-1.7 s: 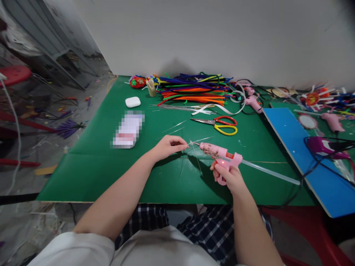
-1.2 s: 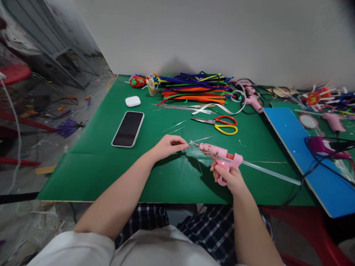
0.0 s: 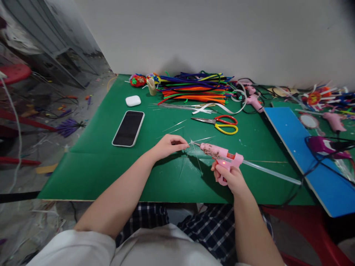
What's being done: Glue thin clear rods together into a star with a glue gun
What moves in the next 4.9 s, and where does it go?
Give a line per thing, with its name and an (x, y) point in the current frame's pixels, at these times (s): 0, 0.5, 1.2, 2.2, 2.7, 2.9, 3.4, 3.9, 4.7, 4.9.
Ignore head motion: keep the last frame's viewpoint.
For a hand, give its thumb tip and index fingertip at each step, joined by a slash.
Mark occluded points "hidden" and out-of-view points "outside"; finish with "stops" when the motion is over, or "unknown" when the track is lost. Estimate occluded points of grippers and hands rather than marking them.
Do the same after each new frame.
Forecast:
pink hot glue gun: (225, 157) (222, 160) (227, 157) (224, 158) (226, 157) (227, 157) (212, 167) (208, 166) (226, 160) (226, 160)
right hand: (214, 165)/(213, 169) (213, 168)/(212, 171) (216, 164)/(214, 168) (215, 166)/(212, 170) (216, 164)/(213, 168) (216, 165)/(213, 168) (207, 173)/(207, 171) (203, 172)/(207, 173) (216, 167)/(215, 161) (216, 168)/(215, 163)

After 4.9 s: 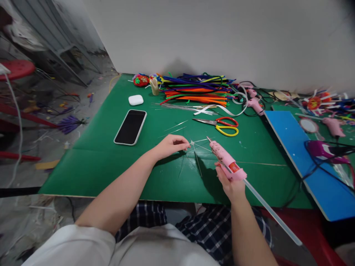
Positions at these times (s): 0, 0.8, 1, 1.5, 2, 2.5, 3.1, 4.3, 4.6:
pink hot glue gun: (227, 160) (250, 152) (246, 153) (251, 155) stops
left hand: (189, 146)/(189, 147) (189, 144)/(189, 147) (191, 146)/(189, 148) (191, 148)/(189, 148) (189, 147)/(188, 147) (190, 145)/(189, 145) (185, 140)/(185, 139) (171, 129)/(167, 127) (181, 138)/(181, 137)
right hand: (216, 169)/(216, 163) (245, 157)/(253, 152) (245, 161)/(254, 154) (224, 143)/(220, 143) (204, 151)/(203, 148) (204, 149)/(203, 148) (206, 146)/(204, 146) (210, 141)/(208, 140) (211, 142)/(206, 141)

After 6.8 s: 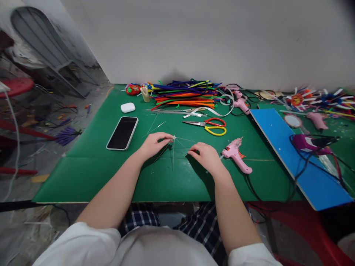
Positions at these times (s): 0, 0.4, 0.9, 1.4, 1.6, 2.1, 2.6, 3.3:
right hand: (189, 152)/(190, 153) (186, 154)/(186, 156) (182, 157)/(183, 160) (182, 155)/(185, 162) (185, 155)/(186, 161) (190, 165)/(191, 169) (184, 164)/(185, 167) (181, 163)/(183, 167)

